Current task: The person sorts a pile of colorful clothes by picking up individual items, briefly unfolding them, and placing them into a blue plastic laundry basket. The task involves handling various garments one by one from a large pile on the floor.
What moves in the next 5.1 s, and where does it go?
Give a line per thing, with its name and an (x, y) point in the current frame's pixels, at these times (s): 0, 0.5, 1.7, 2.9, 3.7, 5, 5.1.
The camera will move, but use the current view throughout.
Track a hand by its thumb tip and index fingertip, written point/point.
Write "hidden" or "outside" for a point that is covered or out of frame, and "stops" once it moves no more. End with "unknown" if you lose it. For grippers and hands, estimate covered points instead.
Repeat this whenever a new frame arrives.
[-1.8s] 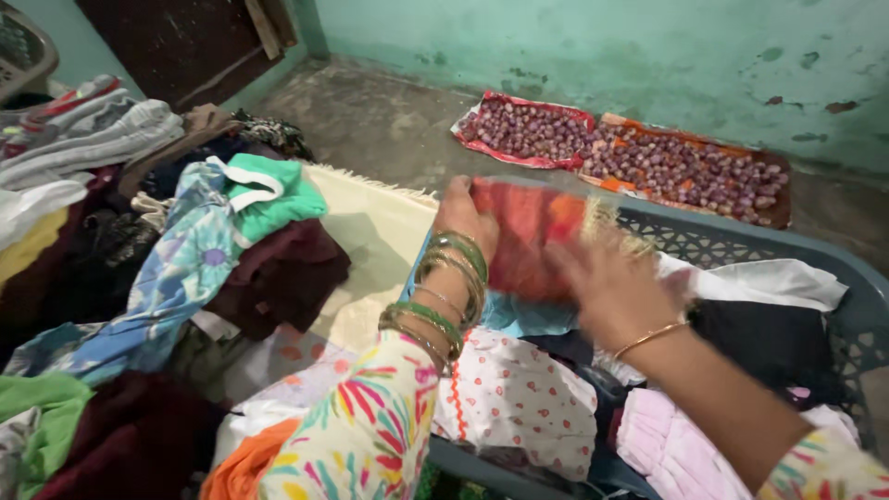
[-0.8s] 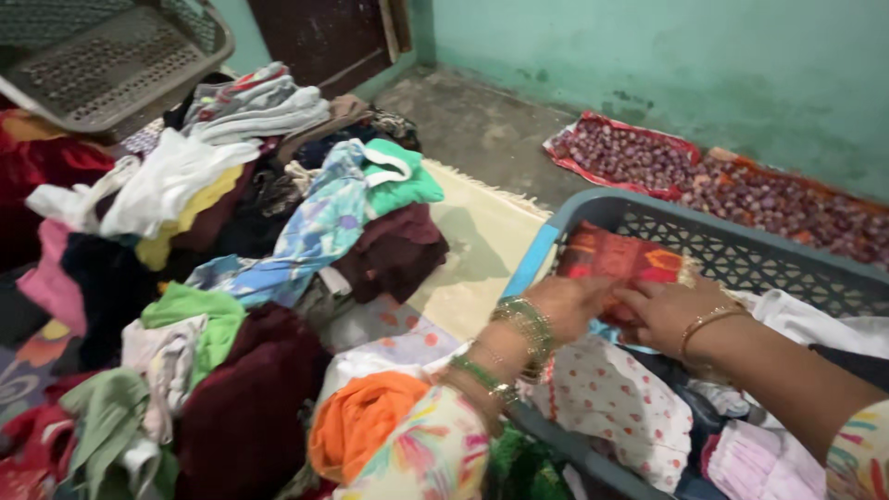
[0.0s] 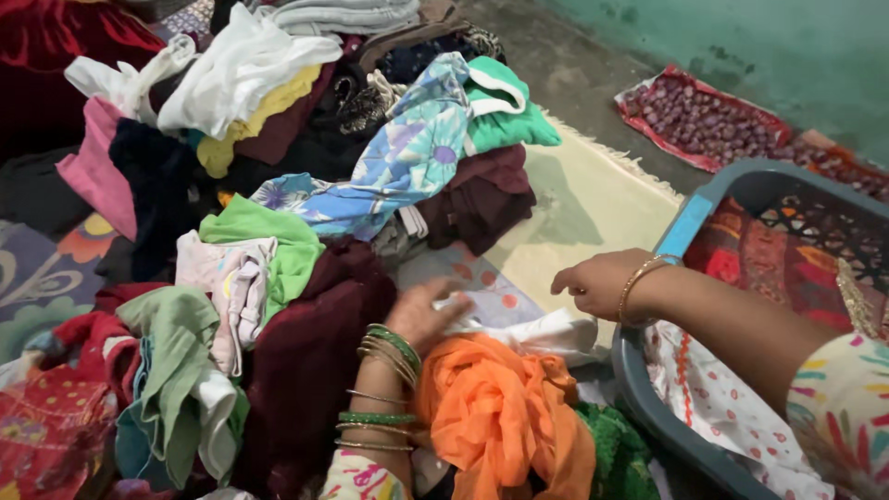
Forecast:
large white cloth: (535, 333) (499, 260) (432, 231) (557, 271) stops
pale pink garment with blue print: (225, 285) (225, 285) (225, 285) (219, 265) (223, 256) (245, 227) (273, 246)
left hand: (467, 305)/(464, 286) (447, 254)/(442, 262) (381, 241)/(388, 226) (275, 264)/(189, 283) (200, 272)/(217, 295) (272, 253)/(243, 262) (333, 274)/(310, 275)
right hand: (581, 298)/(555, 292) (562, 263)/(539, 231) (521, 246)/(521, 161) (474, 357)/(458, 340) (476, 307)/(467, 297) (459, 245)/(450, 238) (463, 240)/(451, 233)

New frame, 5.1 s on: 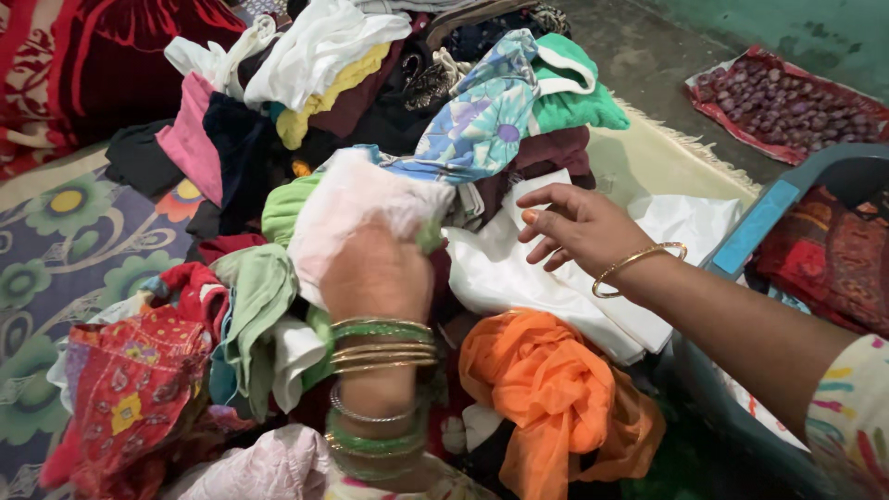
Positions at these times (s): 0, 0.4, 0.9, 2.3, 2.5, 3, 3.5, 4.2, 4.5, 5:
pale pink garment with blue print: (354, 208) (447, 248) (461, 267) outside outside outside outside outside outside hidden
white buttoned shorts: hidden (391, 181) (378, 206) (410, 246) stops
left hand: (407, 238)/(385, 238) (408, 211)/(378, 195) (430, 257)/(406, 232) (831, 194)/(830, 156) (850, 253)/(837, 173) (806, 293)/(795, 259) outside outside outside (711, 334)/(722, 291)
right hand: (534, 214)/(521, 208) (531, 223)/(513, 216) (524, 238)/(511, 234) outside outside (833, 280)/(855, 246) outside outside outside outside

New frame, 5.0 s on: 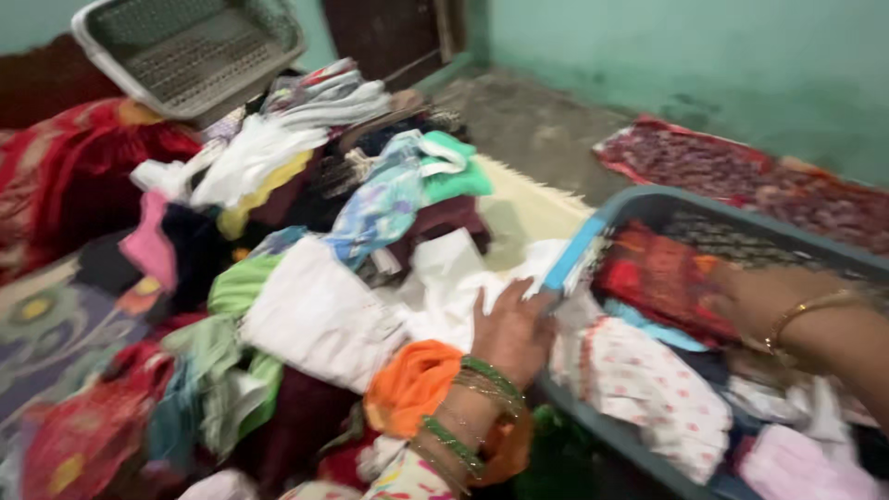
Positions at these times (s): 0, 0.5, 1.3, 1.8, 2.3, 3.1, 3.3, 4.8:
white buttoned shorts: (322, 312) (320, 300) (332, 304) (337, 305) (317, 289) stops
orange sheer cloth: (424, 396) (424, 396) (424, 396) (436, 407) (457, 331) (479, 313) stops
black garment: hidden (403, 466) (403, 466) (403, 466) (395, 398) (379, 275) (395, 257) (803, 271)
small white garment: hidden (394, 439) (394, 439) (394, 439) (411, 323) (391, 304) (400, 288) (477, 376)
left hand: (550, 329)/(551, 294) (318, 328)/(302, 313) (304, 317)/(261, 302) (328, 319)/(301, 303) (434, 393)/(418, 373) (367, 290)/(345, 260) (382, 284)/(354, 241) (646, 140)/(634, 142)
right hand: (706, 311)/(709, 288) (422, 296)/(397, 265) (453, 283)/(439, 267) (484, 418)/(409, 397) (464, 311)/(444, 290) (430, 359)/(391, 271) (431, 292)/(422, 255) (756, 108)/(678, 183)

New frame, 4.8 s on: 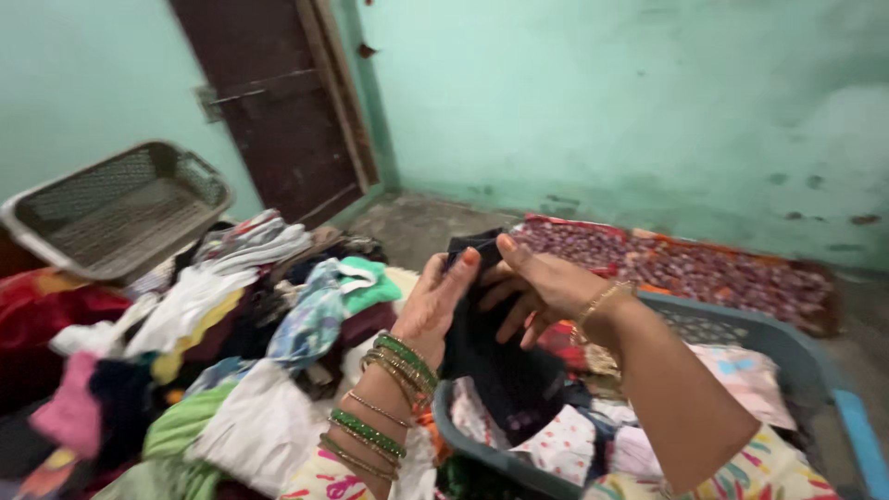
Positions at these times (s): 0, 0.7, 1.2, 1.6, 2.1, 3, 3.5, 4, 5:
black garment: (500, 340) (747, 392) (768, 440) (724, 463) (730, 451) (745, 421) stops
small white garment: (414, 465) (414, 465) (414, 465) (414, 465) (414, 465) (332, 408) (431, 353) (589, 340) (652, 364)
left hand: (464, 268)/(468, 267) (675, 389)/(673, 364) (733, 426)/(732, 413) outside/(697, 443) (414, 381)/(415, 377) (318, 394)/(331, 367) (385, 287)/(390, 277) (549, 335)/(557, 306) (635, 420)/(617, 370)
right hand: (504, 248)/(492, 291) (800, 385)/(816, 361) (798, 459)/(788, 417) (766, 498)/(765, 447) (510, 384)/(497, 369) (398, 413)/(395, 373) (443, 304)/(444, 286) (623, 329)/(605, 302) (629, 400)/(640, 357)

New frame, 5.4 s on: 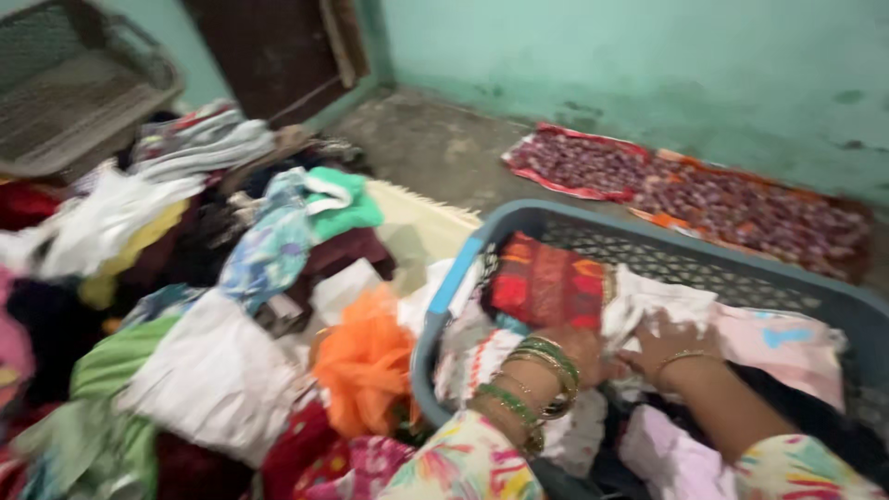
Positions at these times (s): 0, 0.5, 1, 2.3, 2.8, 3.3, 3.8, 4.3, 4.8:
white buttoned shorts: (215, 375) (204, 356) (197, 380) (197, 380) (197, 380) (197, 380) (184, 378) (226, 353) (179, 328)
bright pink patterned garment: (364, 469) (364, 469) (399, 484) (391, 372) (518, 378) (509, 401) (501, 372) stops
left hand: (608, 364)/(600, 340) (292, 380)/(294, 374) (407, 423)/(402, 402) (360, 278)/(367, 282) (461, 317)/(465, 307) (483, 366)/(487, 350) (274, 385)/(231, 377) (216, 360)/(175, 370) (207, 353)/(158, 329)
right hand: (618, 355)/(639, 319) (421, 338)/(442, 322) (412, 348)/(426, 338) (436, 351)/(433, 334) (530, 357)/(508, 306) (510, 408)/(490, 362) (413, 367)/(415, 352) (377, 379)/(376, 370) (375, 338)/(360, 272)

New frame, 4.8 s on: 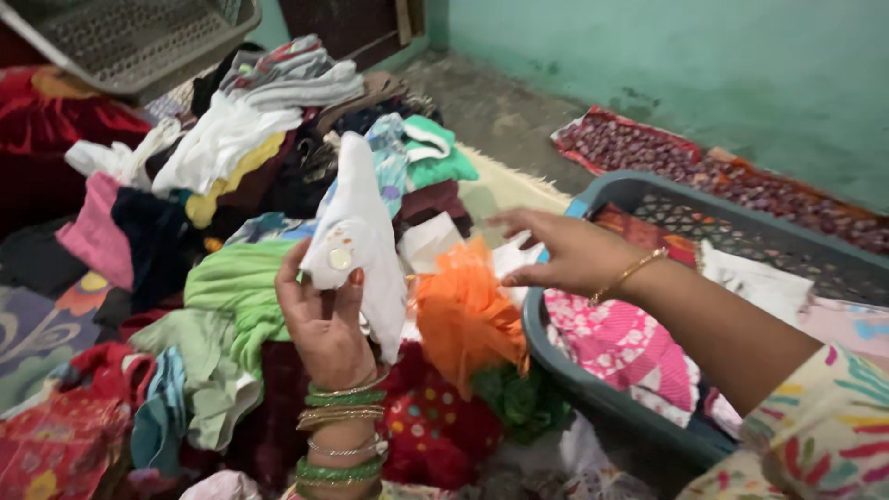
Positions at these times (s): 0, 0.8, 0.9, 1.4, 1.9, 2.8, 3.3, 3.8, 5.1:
white buttoned shorts: (357, 243) (724, 254) (700, 261) (652, 258) (625, 256) stops
lime green cloth: (243, 285) (243, 285) (243, 285) (243, 285) (243, 285) (311, 258) (333, 332) (153, 412) outside
sage green and white garment: (201, 368) (201, 368) (201, 368) (201, 368) (201, 368) (201, 368) (201, 368) hidden (228, 348)
left hand: (359, 276)/(311, 248) (676, 246)/(629, 179) (641, 256)/(600, 207) (616, 269)/(610, 239) (565, 275)/(564, 256) (334, 267)/(312, 253) (349, 343)/(331, 299) (129, 436)/(93, 422) (228, 358)/(201, 360)
right hand: (507, 285)/(491, 221) (708, 242)/(710, 191) (683, 233)/(697, 174) (629, 281)/(634, 246) (609, 280)/(615, 282) (424, 310)/(418, 255) (400, 305)/(371, 251) (411, 270)/(413, 242) (411, 343)/(404, 332)

